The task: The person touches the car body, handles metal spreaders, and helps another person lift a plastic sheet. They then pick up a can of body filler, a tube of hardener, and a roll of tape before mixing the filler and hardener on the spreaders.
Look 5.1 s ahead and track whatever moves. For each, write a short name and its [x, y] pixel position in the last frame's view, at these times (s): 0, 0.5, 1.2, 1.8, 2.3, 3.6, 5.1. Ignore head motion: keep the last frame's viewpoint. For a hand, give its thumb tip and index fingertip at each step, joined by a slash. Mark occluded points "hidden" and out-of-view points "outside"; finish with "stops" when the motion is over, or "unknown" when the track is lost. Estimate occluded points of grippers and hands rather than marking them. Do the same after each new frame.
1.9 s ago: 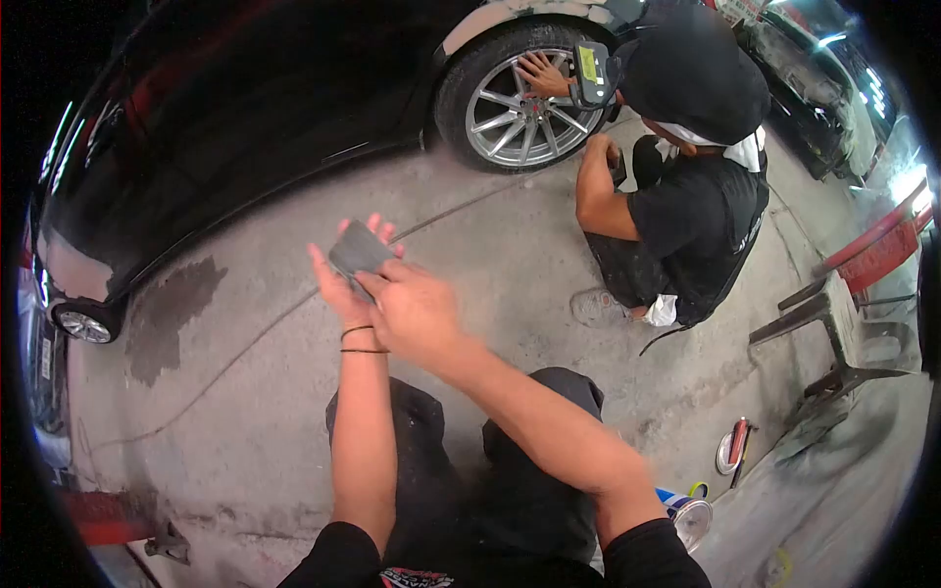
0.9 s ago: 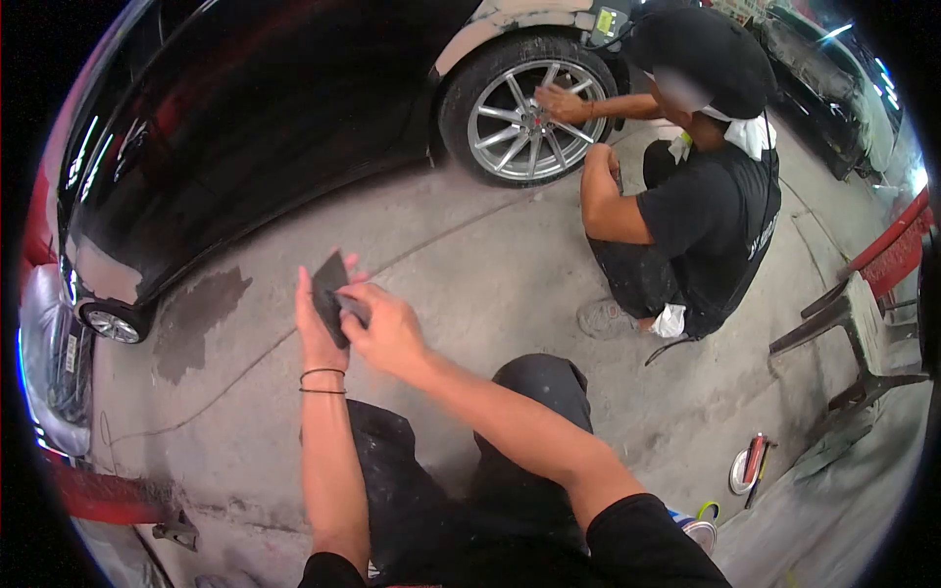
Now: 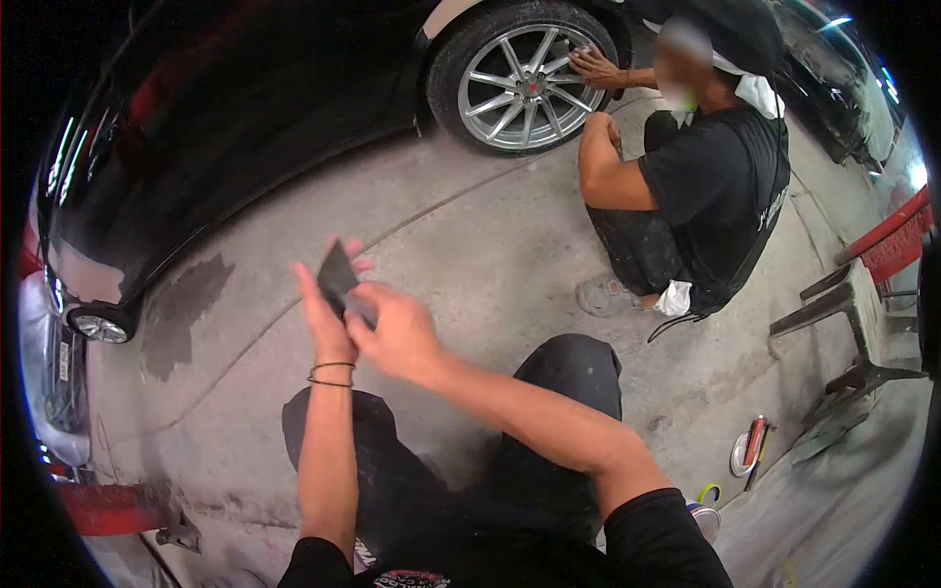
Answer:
metal spreader: [338, 276] [409, 282] [410, 261] hidden hidden [416, 211] [386, 271]
metal spreader: hidden [395, 327] [354, 313] [243, 279] [388, 317] [280, 254] [348, 305]
left hand: [304, 264]/[346, 239] [395, 276]/[394, 249] [337, 263]/[361, 250] [239, 276]/[253, 258] [391, 320]/[388, 314] [274, 262]/[277, 253] [394, 313]/[375, 278]
right hand: [357, 308]/[363, 284] [406, 251]/[415, 247] [400, 245]/[406, 249] [256, 257]/[254, 235] [388, 301]/[397, 277] [441, 196]/[438, 198] [371, 277]/[374, 268]

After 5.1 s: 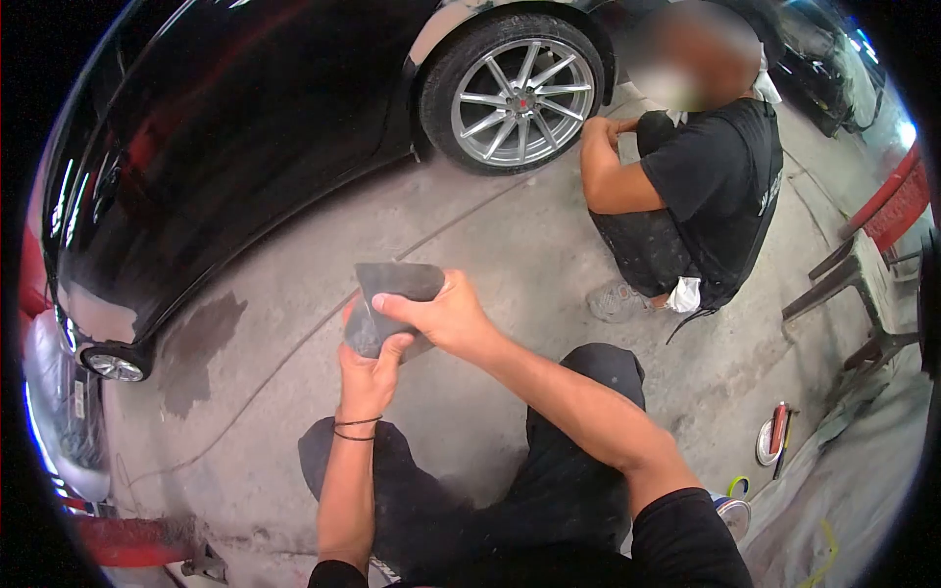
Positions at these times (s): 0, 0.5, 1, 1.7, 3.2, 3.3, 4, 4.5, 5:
metal spreader: [398, 294] [394, 286] [410, 274] [462, 247] hidden [470, 163] [371, 195] [431, 214] [497, 241]
metal spreader: [365, 329] [374, 347] [343, 300] [394, 279] hidden hidden [293, 216] [362, 279] [437, 287]
left hand: [410, 334]/[388, 301] [362, 327]/[377, 297] [338, 299]/[355, 281] [429, 269]/[413, 263] [468, 149]/[467, 147] [470, 165]/[468, 163] [332, 204]/[311, 205] [364, 274]/[363, 263] [442, 293]/[454, 274]
right hand: [385, 300]/[386, 292] [376, 285]/[371, 274] [401, 247]/[399, 249] [520, 92]/[528, 96] [561, 105]/[557, 107] [535, 125]/[532, 124] [422, 153]/[380, 161] [430, 211]/[431, 208] [482, 242]/[496, 233]

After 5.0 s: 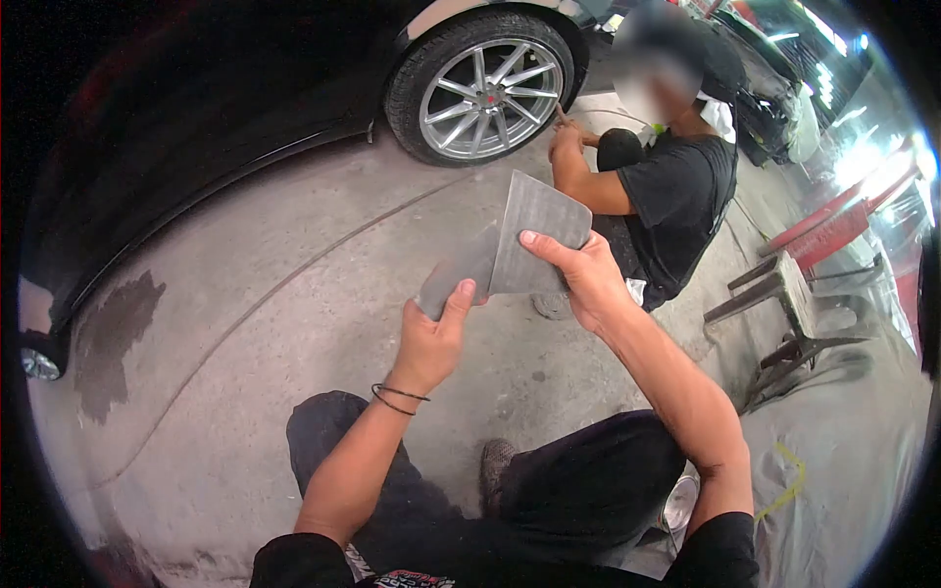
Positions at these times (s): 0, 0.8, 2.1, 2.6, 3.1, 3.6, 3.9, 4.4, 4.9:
metal spreader: [535, 235] [513, 262] [487, 316] [487, 267] [489, 275] [481, 291] [504, 251] [487, 266] [490, 267]
metal spreader: [457, 276] [466, 317] [445, 310] [423, 264] [431, 291] [425, 314] [423, 281] [434, 305] [430, 272]
left hand: [471, 284]/[473, 264] [463, 304]/[495, 289] [486, 348]/[449, 265] [423, 317]/[423, 292] [453, 306]/[432, 252] [456, 324]/[442, 276] [455, 298]/[436, 247] [455, 322]/[431, 265] [438, 288]/[424, 247]
right hand: [527, 235]/[527, 227] [500, 277]/[489, 257] [470, 326]/[465, 317] [467, 273]/[463, 257] [468, 266]/[466, 253] [465, 301]/[465, 296] [477, 257]/[477, 243] [472, 259]/[471, 242] [492, 250]/[493, 232]

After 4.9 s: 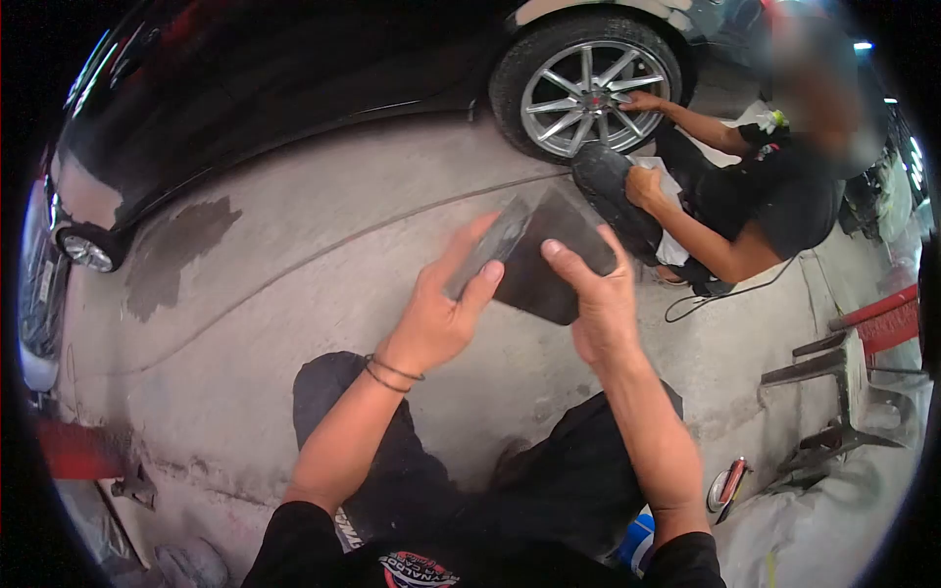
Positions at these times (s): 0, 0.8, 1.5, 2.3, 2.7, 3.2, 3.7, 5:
metal spreader: [553, 260] [543, 283] [518, 294] [555, 256] [567, 258] [521, 287] [519, 293] [513, 336]
metal spreader: [490, 250] [501, 281] [483, 313] [494, 257] [502, 278] [483, 312] [471, 303] [470, 291]
left hand: [494, 268]/[490, 224] [519, 310]/[508, 256] [528, 331]/[522, 300] [510, 290]/[505, 250] [522, 295]/[510, 244] [514, 326]/[500, 303] [507, 322]/[498, 308] [468, 256]/[460, 252]
right hand: [557, 242]/[564, 226] [530, 258]/[527, 264] [506, 294]/[511, 284] [547, 231]/[534, 235] [560, 229]/[552, 234] [511, 282]/[519, 284] [499, 286]/[504, 287] [487, 296]/[494, 301]

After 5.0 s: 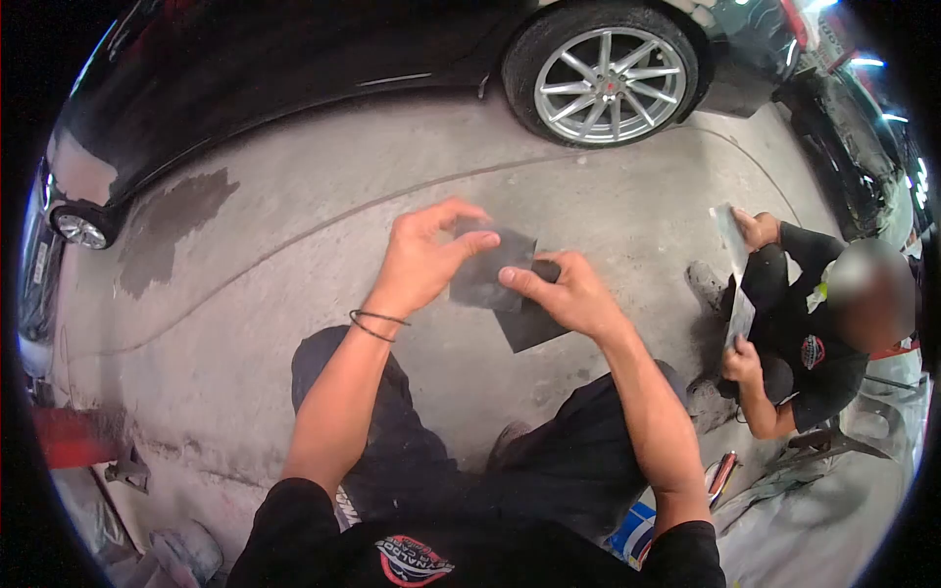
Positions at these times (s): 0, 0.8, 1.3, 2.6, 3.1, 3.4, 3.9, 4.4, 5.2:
metal spreader: [490, 268] [537, 221] [485, 196] [314, 193] [536, 318] [531, 317] [391, 288] [392, 284] [497, 370]
small dark piece of sandpaper: [545, 270] [563, 240] hidden hidden hidden hidden hidden hidden [525, 373]
left hand: [491, 231]/[480, 227] [446, 203]/[428, 219] [362, 423]/[367, 426] [234, 506]/[252, 512] [226, 464]/[242, 474] [245, 467]/[270, 472] [278, 476]/[296, 471] [339, 495]/[355, 483] [404, 527]/[427, 510]
right hand: [508, 273]/[512, 280] [548, 243]/[557, 241] [497, 217]/[494, 212] [328, 204]/[350, 195] [540, 326]/[561, 319] [535, 326]/[559, 319] [407, 297]/[422, 296] [404, 286]/[414, 281] [501, 379]/[523, 370]

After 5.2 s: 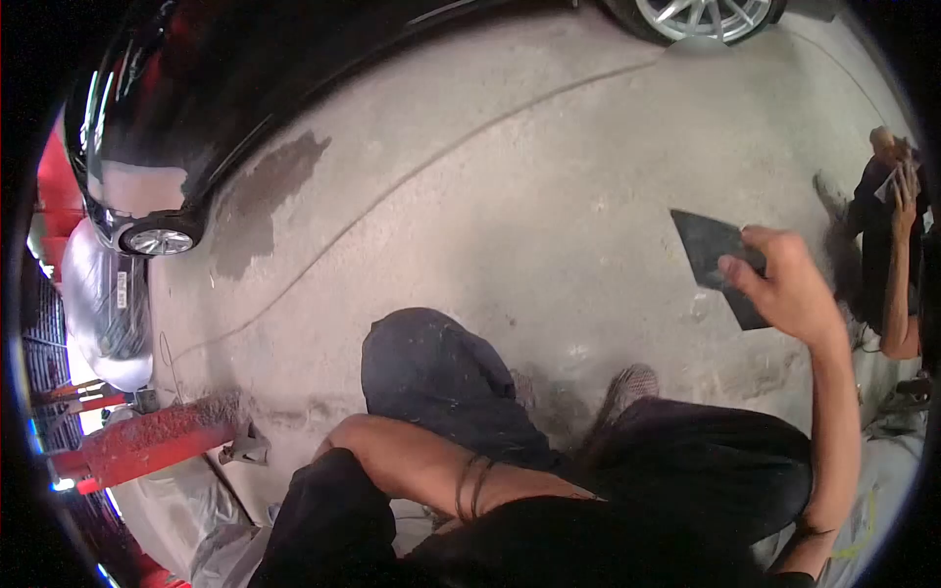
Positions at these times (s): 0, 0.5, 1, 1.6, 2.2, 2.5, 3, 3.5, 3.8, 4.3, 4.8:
metal spreader: hidden [780, 252] [709, 255] [730, 118] [694, 151] [704, 131] [700, 98] [698, 84] [666, 88] [663, 80] [633, 74]
metal spreader: [716, 259] [773, 149] [628, 126] [628, 97] [626, 170] [623, 168] [613, 127] [632, 177] [604, 191] [596, 137] [487, 59]
small dark piece of sandpaper: [747, 260] [733, 224] [712, 180] hidden hidden hidden hidden hidden hidden hidden hidden
left hand: [643, 464]/[660, 439] [644, 255]/[658, 220] [627, 93]/[634, 93] [671, 126]/[666, 110] [671, 201]/[671, 151] [631, 141]/[643, 134] [623, 92]/[627, 54] [635, 123]/[632, 86] [611, 114]/[610, 107] [568, 106]/[554, 57] [472, 59]/[463, 47]
right hand: [725, 267]/[740, 259] [798, 165]/[768, 159] [692, 201]/[681, 175] [735, 74]/[712, 73] [657, 144]/[663, 136] [681, 106]/[686, 100] [674, 70]/[674, 62] [665, 51]/[673, 53] [641, 58]/[652, 54] [668, 27]/[625, 42] [622, 35]/[624, 40]

